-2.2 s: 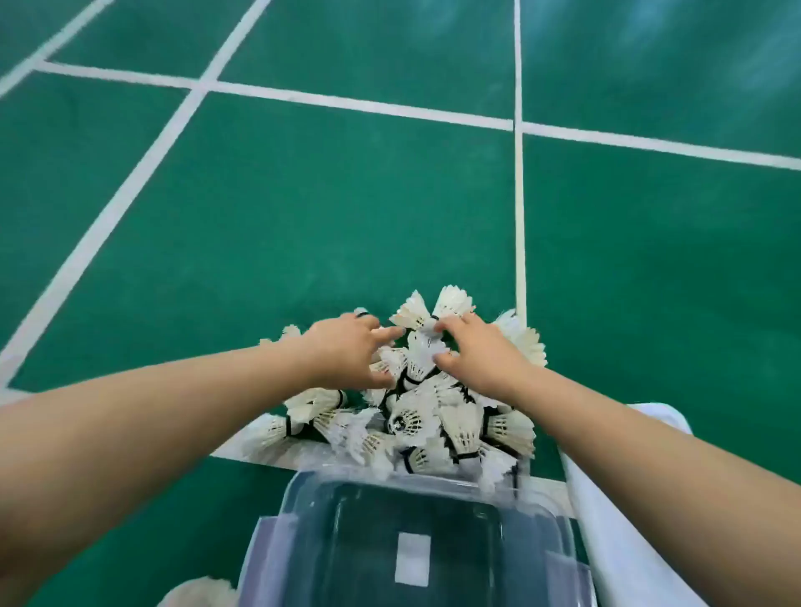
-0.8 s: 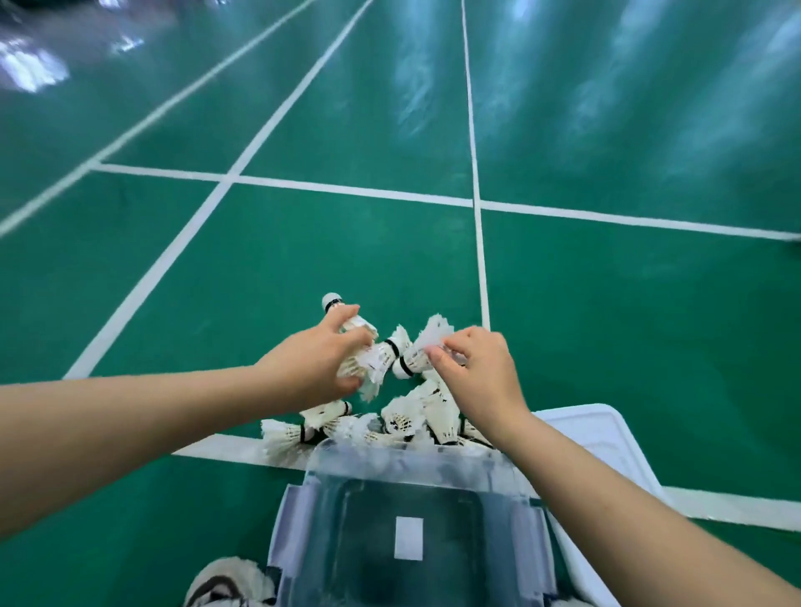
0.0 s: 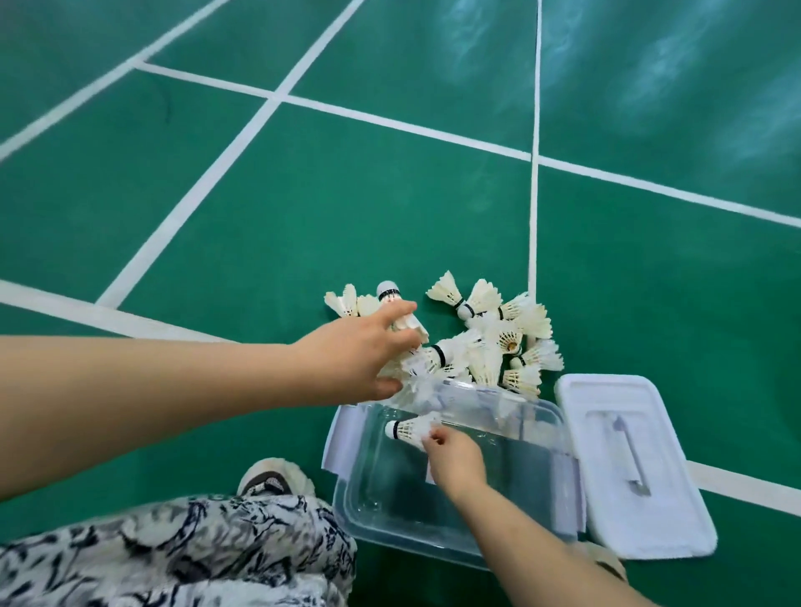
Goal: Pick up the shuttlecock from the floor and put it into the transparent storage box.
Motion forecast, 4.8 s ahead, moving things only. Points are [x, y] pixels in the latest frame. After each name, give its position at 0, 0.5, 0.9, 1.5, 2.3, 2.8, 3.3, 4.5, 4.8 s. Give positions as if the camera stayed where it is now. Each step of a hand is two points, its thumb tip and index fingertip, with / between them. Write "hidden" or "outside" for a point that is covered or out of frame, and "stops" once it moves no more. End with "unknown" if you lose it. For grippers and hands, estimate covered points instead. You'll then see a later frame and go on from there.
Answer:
white feather shuttlecock: [413, 431] [396, 429] stops
white feather shuttlecock: [427, 360] [417, 358] [439, 357] [478, 470] [442, 433] [414, 432] [426, 444] stops
white feather shuttlecock: hidden hidden hidden [445, 423] [419, 409] [402, 407] [461, 413] [485, 448] [449, 438]
white feather shuttlecock: [398, 308] [390, 311] [406, 299] [408, 323] [411, 353] [404, 362] [433, 349] [447, 381] [411, 380]
left hand: [400, 380]/[419, 339] [398, 378]/[414, 337] [414, 368]/[434, 324] [441, 436]/[452, 391] [418, 419]/[435, 347] [403, 417]/[411, 344] [452, 422]/[459, 348] [440, 414]/[421, 363] [394, 398]/[399, 356]
right hand: [425, 436]/[422, 441] [411, 419]/[420, 417] [447, 383]/[446, 360] [489, 426]/[467, 424] [455, 448]/[452, 437] [436, 434]/[427, 421] [483, 411]/[481, 404] [495, 465]/[509, 439] [475, 441]/[469, 434]

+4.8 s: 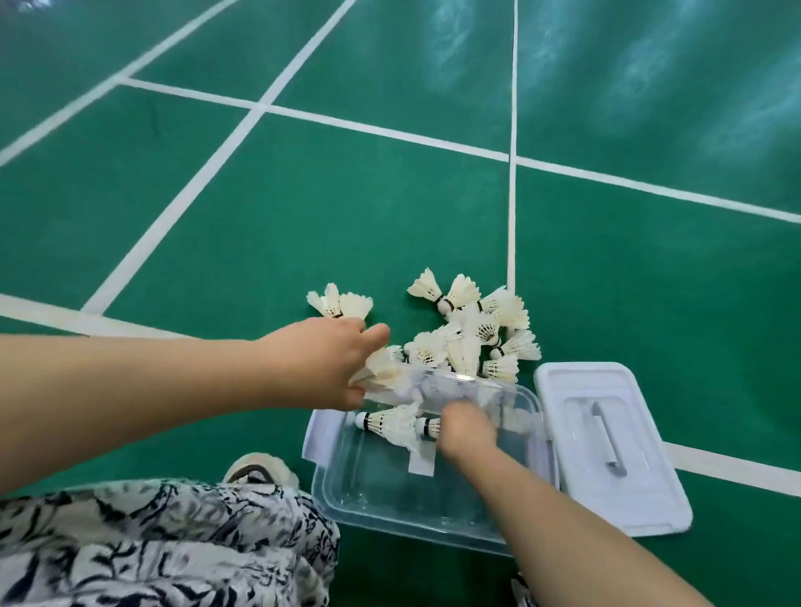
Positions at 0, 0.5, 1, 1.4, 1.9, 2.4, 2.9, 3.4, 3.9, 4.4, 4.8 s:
white feather shuttlecock: [431, 428] [410, 427] [427, 441] [427, 441] [427, 441] hidden hidden hidden hidden hidden hidden
white feather shuttlecock: [386, 368] [384, 375] [430, 392] [451, 417] [466, 452] [438, 432] [445, 437] stops
white feather shuttlecock: hidden hidden hidden hidden hidden hidden hidden [436, 349] [423, 354] [440, 318] [449, 307]
left hand: [367, 383]/[372, 344] [365, 391]/[382, 337] [409, 407]/[435, 360] [435, 428]/[463, 385] [417, 394]/[446, 340] [382, 392]/[408, 345] [401, 383]/[420, 334] [417, 333]/[438, 279] [421, 374]/[419, 327] [432, 341]/[446, 287] [438, 341]/[466, 272]
right hand: [456, 429]/[451, 424] [414, 447]/[426, 401] [436, 421]/[448, 383] [466, 411]/[463, 443] [489, 431]/[483, 444] [457, 425]/[451, 445] [473, 392]/[466, 397] [479, 345]/[481, 314] [441, 360]/[452, 320] [465, 324]/[458, 325] [478, 321]/[470, 324]

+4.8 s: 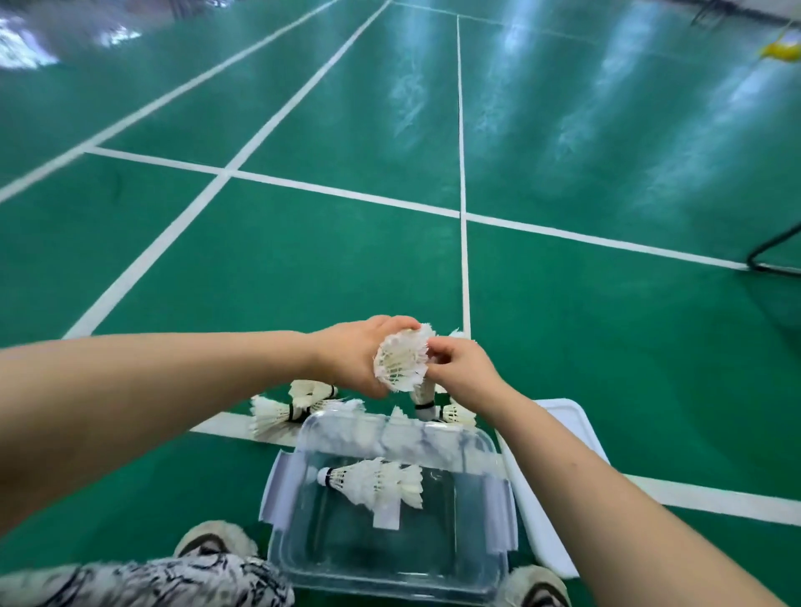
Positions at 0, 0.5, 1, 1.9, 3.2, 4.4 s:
white feather shuttlecock: [424, 398] [423, 454] [455, 483] [421, 482] hidden hidden
white feather shuttlecock: hidden hidden hidden hidden [402, 494] [335, 560]
white feather shuttlecock: [402, 359] [387, 400] [358, 424] [363, 430] [346, 429] [387, 452]
left hand: [391, 393]/[416, 325] [366, 435]/[407, 375] [339, 462]/[371, 401] [345, 462]/[376, 404] [334, 466]/[362, 397] [381, 495]/[402, 437]
right hand: [428, 372]/[420, 375] [417, 439]/[423, 413] [454, 485]/[454, 491] [437, 496]/[436, 497] [430, 482]/[424, 501] [377, 490]/[382, 482]

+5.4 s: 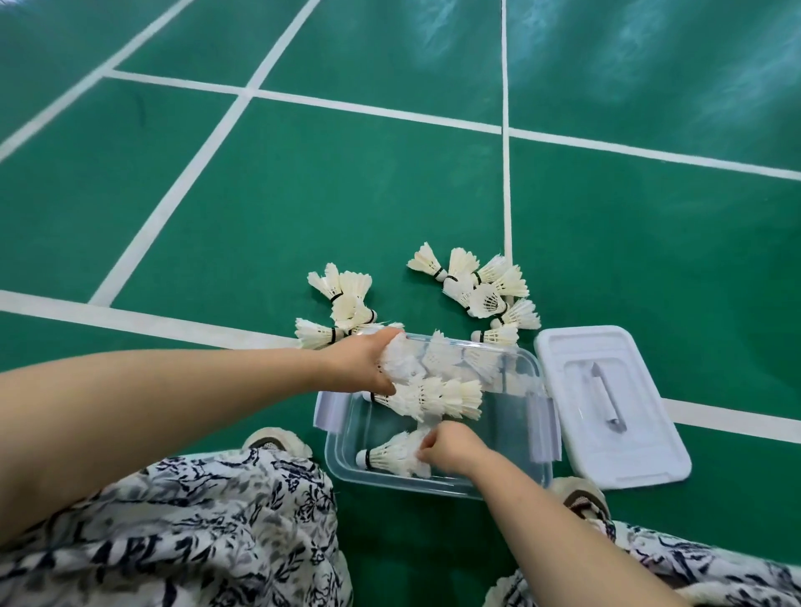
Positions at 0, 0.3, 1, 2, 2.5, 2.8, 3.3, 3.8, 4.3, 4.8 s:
white feather shuttlecock: [400, 359] [402, 368] [445, 394] [426, 454] stops
white shuttlecock with orange inside: hidden hidden hidden hidden hidden hidden [488, 298] [482, 291] [490, 281] [453, 342]
white feather shuttlecock: hidden hidden hidden hidden hidden hidden hidden [490, 319] [499, 324] [468, 396]
white feather shuttlecock: hidden hidden hidden hidden hidden hidden [463, 282] [461, 288] [436, 263] [422, 309]
left hand: [394, 388]/[401, 329] [391, 389]/[408, 340] [433, 407]/[439, 353] [404, 399]/[420, 365] [429, 366]/[436, 349] [432, 314]/[436, 285] [458, 313]/[455, 266] [467, 291]/[464, 294] [430, 282]/[439, 259] [418, 333]/[424, 319]
right hand: [423, 455]/[428, 469] [412, 459]/[423, 459] [456, 396]/[468, 408] [442, 468]/[450, 474] [474, 381]/[466, 396] [507, 318]/[496, 297] [477, 308]/[499, 267] [493, 286]/[479, 270] [485, 281]/[483, 252] [459, 343]/[438, 290]

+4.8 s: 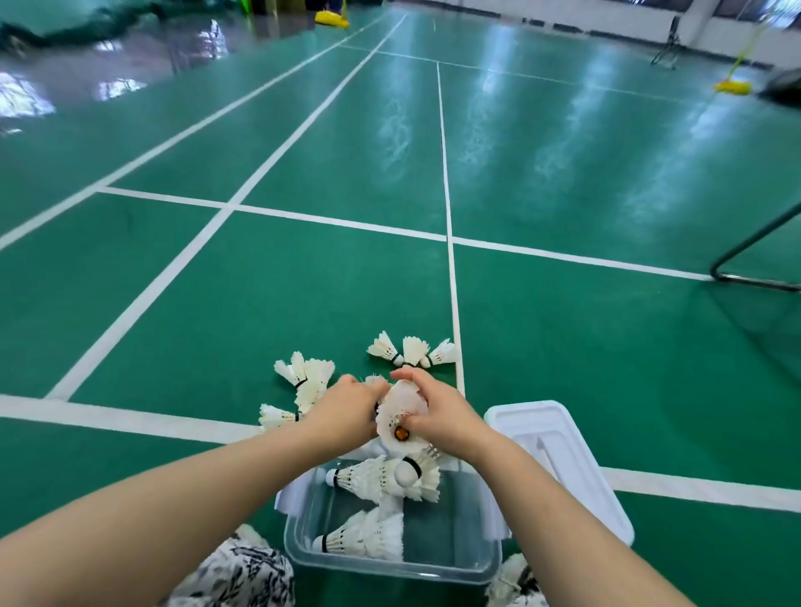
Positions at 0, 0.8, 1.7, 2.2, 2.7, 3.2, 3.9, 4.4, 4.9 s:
white shuttlecock with orange inside: [402, 418] [471, 370] [439, 384] [434, 375] [455, 500] [424, 538] [405, 542] stops
white feather shuttlecock: [417, 468] [458, 409] [431, 431] [425, 415] [401, 416] [408, 427] [413, 433] [414, 426] [444, 439]
white feather shuttlecock: hidden hidden hidden [390, 453] [369, 456] hidden hidden hidden hidden
white feather shuttlecock: [377, 390] [404, 396] [408, 435] [393, 421] [371, 423] [379, 434] [382, 441] [384, 435] [383, 430]
left hand: [373, 413]/[379, 400] [395, 409]/[381, 404] [413, 447]/[393, 436] [395, 442]/[394, 426] [372, 445]/[374, 427] [381, 459]/[383, 441] [383, 467]/[385, 444] [386, 459]/[387, 441] [383, 452]/[381, 439]
right hand: [407, 418]/[388, 373] [475, 360]/[477, 367] [447, 371]/[450, 379] [453, 363]/[449, 378] [459, 477]/[448, 479] [423, 515]/[417, 520] [420, 533]/[403, 530] [454, 417]/[445, 406] [472, 422]/[459, 414]

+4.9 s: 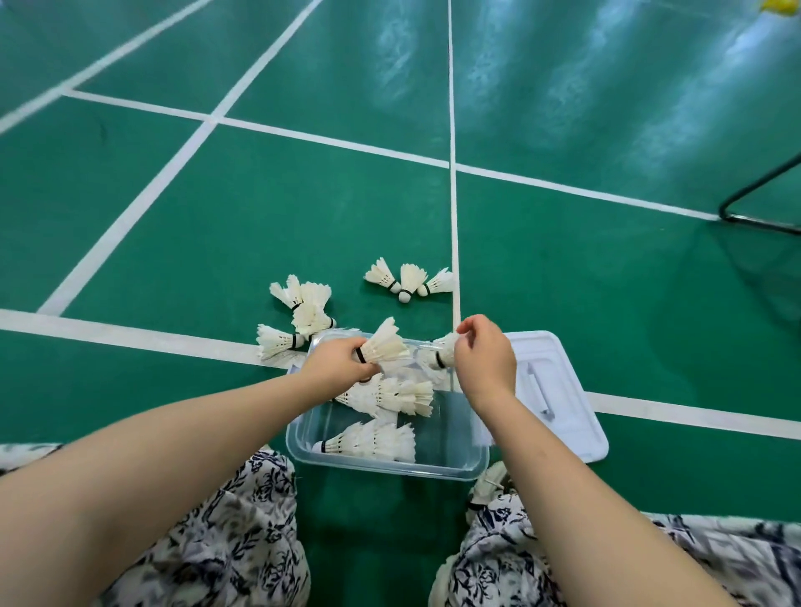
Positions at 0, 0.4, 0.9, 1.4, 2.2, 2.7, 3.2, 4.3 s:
white feather shuttlecock: [441, 353] [418, 439] [417, 447] stops
white feather shuttlecock: hidden [375, 375] [391, 389] [404, 402] [418, 412] [441, 423] stops
white feather shuttlecock: [380, 345] [376, 336] [379, 345] [397, 355] [374, 344] [385, 358] [426, 370] [415, 413]
left hand: [381, 365]/[378, 354] [381, 354]/[371, 357] [387, 366]/[381, 369] [406, 375]/[402, 385] [381, 362]/[366, 365] [391, 382]/[368, 381] [421, 395]/[408, 331] [398, 419]/[386, 427]
right hand: [469, 338]/[456, 331] [444, 422]/[428, 418] [407, 419]/[415, 387] [397, 413]/[407, 374] [440, 415]/[431, 399] [443, 394]/[428, 355] [416, 387]/[429, 341] [466, 366]/[452, 355]

